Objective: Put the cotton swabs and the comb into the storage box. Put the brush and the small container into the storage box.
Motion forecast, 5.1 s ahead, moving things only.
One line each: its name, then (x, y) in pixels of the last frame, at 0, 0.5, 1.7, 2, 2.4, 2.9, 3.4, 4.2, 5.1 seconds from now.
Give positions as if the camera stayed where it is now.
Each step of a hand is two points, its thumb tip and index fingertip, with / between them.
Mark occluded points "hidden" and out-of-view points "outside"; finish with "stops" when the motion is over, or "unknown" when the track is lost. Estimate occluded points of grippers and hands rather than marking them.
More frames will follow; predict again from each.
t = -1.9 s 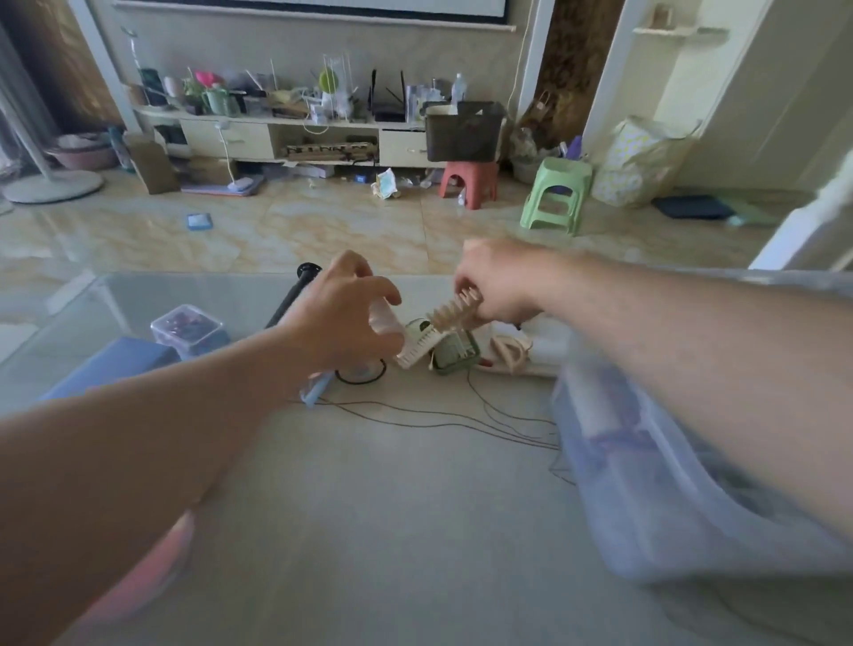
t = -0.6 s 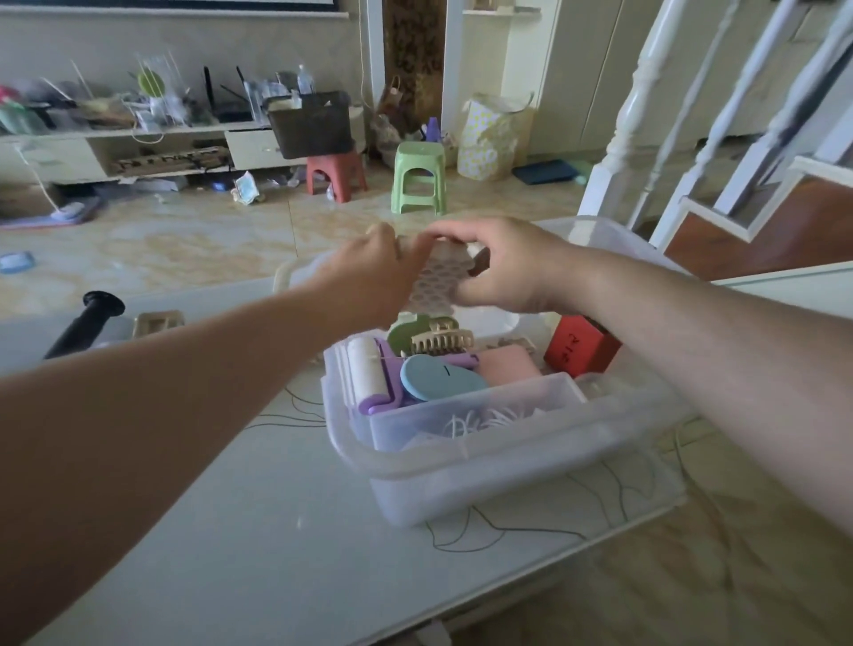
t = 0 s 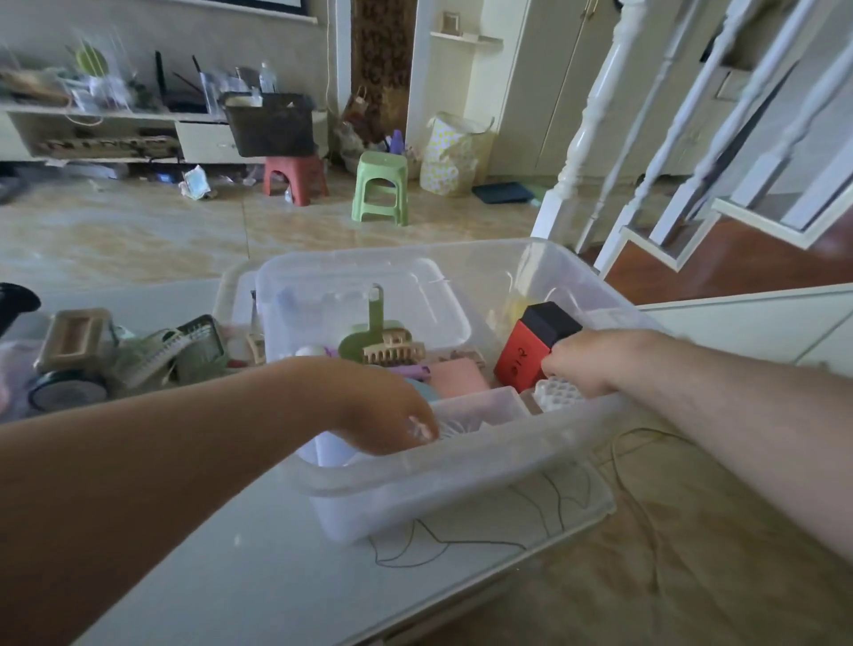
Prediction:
dark green grid tray: (200, 349) (200, 349) (162, 365) (130, 341) (269, 248) (472, 361) (477, 373) stops
small beige container with round black end: (75, 352) (75, 352) (55, 376) outside (58, 263) (420, 300) (425, 331) (452, 334) hidden
left hand: (417, 434)/(441, 435) (368, 367)/(395, 369) (57, 418)/(59, 362) outside outside/(12, 192) (404, 310)/(410, 263) (406, 340)/(422, 291) (407, 439)/(427, 397) outside
right hand: (589, 386)/(572, 383) (461, 346)/(456, 331) (174, 398)/(186, 317) (170, 369)/(155, 291) (312, 322)/(284, 230) (519, 366)/(493, 348) (456, 342)/(445, 292) (476, 339)/(458, 309) (46, 357)/(34, 323)

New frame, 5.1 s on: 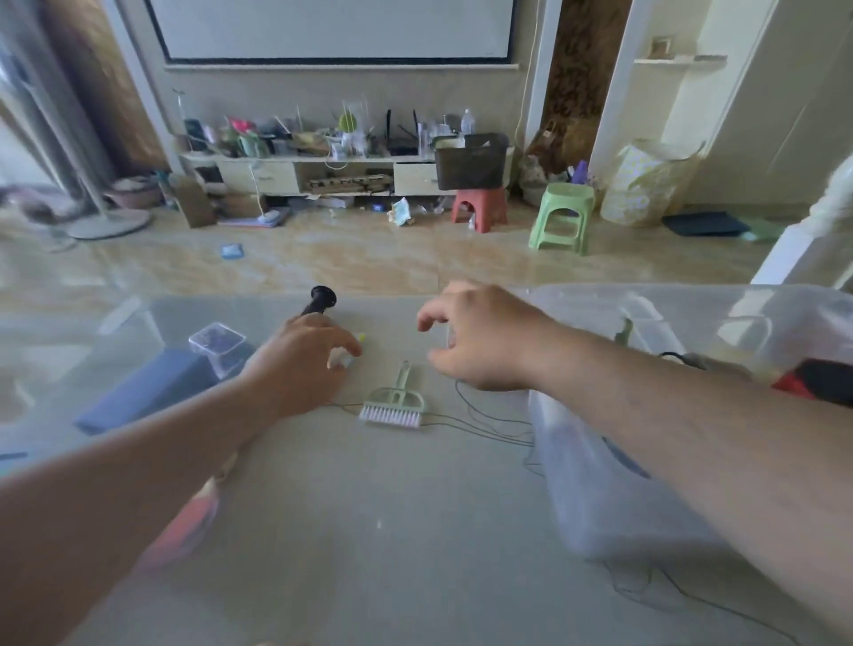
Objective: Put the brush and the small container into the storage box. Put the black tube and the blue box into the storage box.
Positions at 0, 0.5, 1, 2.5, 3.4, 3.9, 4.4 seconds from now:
pale green brush with white bristles: (393, 405) (394, 406) (384, 435) (754, 409) (733, 432) stops
bagged pink comb and blue toothbrush bundle: (332, 356) (332, 356) (365, 382) (664, 423) (643, 422) stops
black tube: (317, 304) (317, 304) (317, 304) (317, 304) (317, 304) (317, 304) (372, 330)
left hand: (342, 364)/(361, 354) (323, 370)/(318, 343) (336, 403)/(342, 395) (634, 453)/(639, 412) (674, 337)/(711, 313) (264, 380)/(265, 353) (275, 361)/(281, 332)
right hand: (430, 348)/(415, 323) (407, 387)/(390, 363) (422, 421)/(419, 416) (808, 421)/(830, 420) (793, 394)/(781, 410) (443, 318)/(427, 309) (335, 341)/(356, 343)

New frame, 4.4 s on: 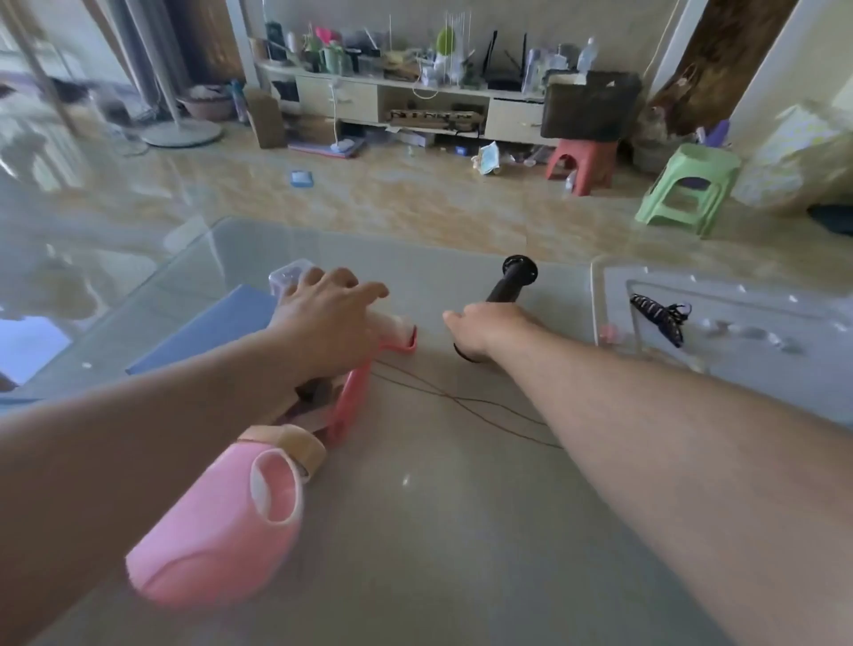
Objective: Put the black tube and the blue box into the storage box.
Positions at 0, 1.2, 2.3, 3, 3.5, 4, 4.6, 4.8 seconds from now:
black tube: (498, 301) outside outside stops
blue box: (207, 332) (207, 332) (207, 332) (207, 332) (247, 325) (679, 165) outside outside
red lint roller: (372, 350) (372, 350) (372, 350) (372, 350) (394, 344) outside outside outside
left hand: (383, 328)/(390, 287) outside outside (247, 373)/(244, 302) (258, 370)/(252, 282) (801, 267)/outside outside outside
right hand: (454, 309)/(471, 315) outside outside (353, 404)/(381, 406) (377, 393)/(392, 414) outside outside outside

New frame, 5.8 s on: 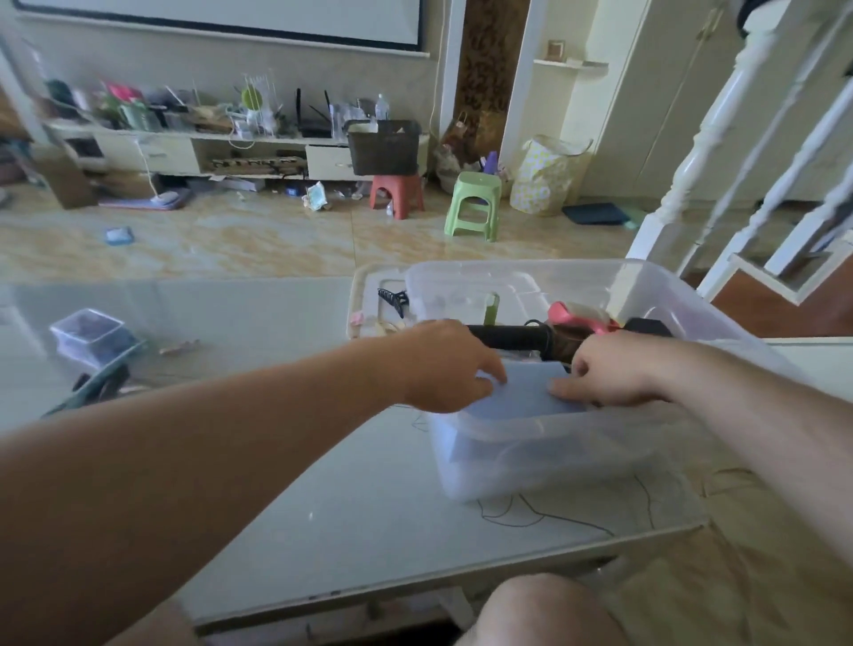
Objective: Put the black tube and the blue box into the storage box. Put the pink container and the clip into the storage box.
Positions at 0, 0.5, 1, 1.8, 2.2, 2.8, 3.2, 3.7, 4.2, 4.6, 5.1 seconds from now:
round pink container: (9, 501) (9, 501) (9, 505) (98, 450) (242, 443) (463, 248) (467, 326) (478, 332) stops
teal long-handled brush: (53, 392) (53, 392) (95, 381) (98, 366) (158, 379) (350, 252) (505, 248) (536, 315) (497, 364) hidden hidden
left hand: (496, 378)/(519, 373) (16, 410)/(36, 386) (38, 421)/(48, 409) (3, 379)/(33, 382) (65, 391)/(104, 391) (302, 248)/(315, 267) (452, 235)/(461, 255) (519, 282)/(522, 300) (464, 344)/(456, 345) (444, 333)/(472, 338) (23, 494)/(55, 482)
right hand: (548, 387)/(595, 405) (195, 371)/(190, 363) (70, 481)/(17, 432) (89, 487)/(70, 400) (225, 415)/(248, 397) (465, 214)/(458, 188) (472, 293)/(487, 304) (555, 317)/(543, 307) (537, 350)/(526, 359) (509, 346)/(526, 367) (208, 378)/(199, 362)

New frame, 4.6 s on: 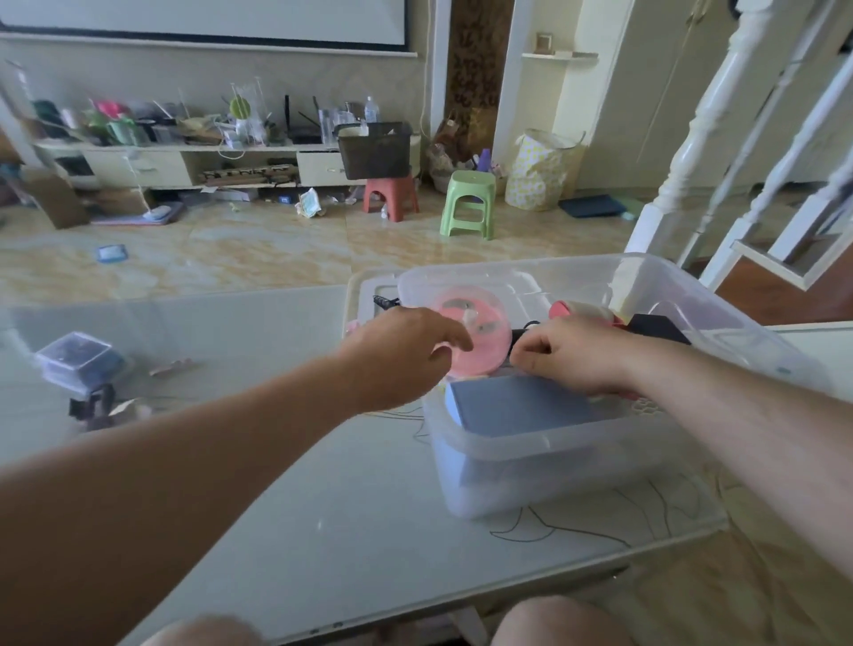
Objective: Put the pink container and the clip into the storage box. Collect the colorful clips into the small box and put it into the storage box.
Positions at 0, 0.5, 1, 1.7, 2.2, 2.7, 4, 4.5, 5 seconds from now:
black rectangular hair claw: (92, 404) (92, 404) (92, 404) (159, 372) (483, 283) (528, 305) (536, 363) hidden hidden
beige tape roll: (23, 470) (23, 470) (86, 446) (198, 405) (553, 270) hidden (526, 319) (541, 322) (541, 322)
left hand: (441, 344)/(471, 348) (5, 536)/(39, 522) (73, 465)/(72, 426) (147, 387)/(159, 361) (474, 298)/(491, 253) (511, 319)/(535, 280) (468, 344)/(485, 312) (101, 445)/(116, 429) (118, 342)/(101, 314)
right hand: (511, 353)/(529, 375) (192, 405)/(183, 388) (66, 463)/(102, 389) (175, 419)/(204, 392) (541, 278)/(539, 264) (532, 326)/(521, 318) (525, 337)/(529, 330) (277, 339)/(265, 320) (186, 378)/(172, 348)

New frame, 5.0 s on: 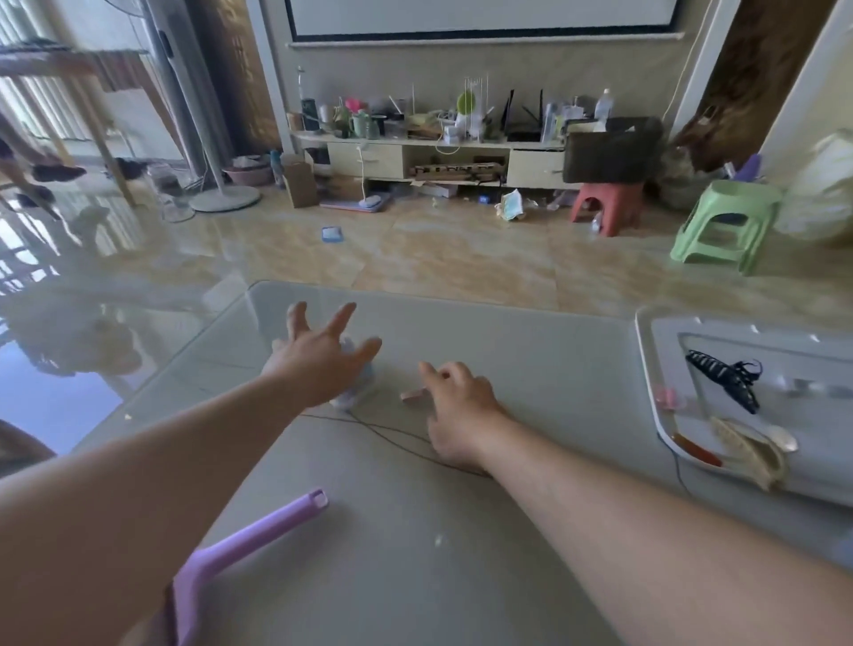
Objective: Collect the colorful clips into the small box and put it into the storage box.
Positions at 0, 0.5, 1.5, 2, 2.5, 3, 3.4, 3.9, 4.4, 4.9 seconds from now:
small clear lidded box: (353, 376) (414, 451) (555, 603) (554, 618) outside outside outside outside outside outside
small pale pink hair clip: (416, 394) (501, 505) outside outside outside outside hidden hidden hidden hidden
bunch of colorful binder clips: hidden (419, 453) outside outside outside outside outside outside outside outside
left hand: (375, 353)/(359, 312) (421, 491)/(408, 377) outside/(521, 473) outside/(517, 487) outside/(489, 538) outside/(520, 547) outside/(580, 532) outside/(469, 610) (444, 599)/(433, 556) (470, 617)/(447, 555)
right hand: (438, 417)/(422, 369) (516, 507)/(512, 499) outside outside outside outside outside outside outside (736, 624)/(735, 616)

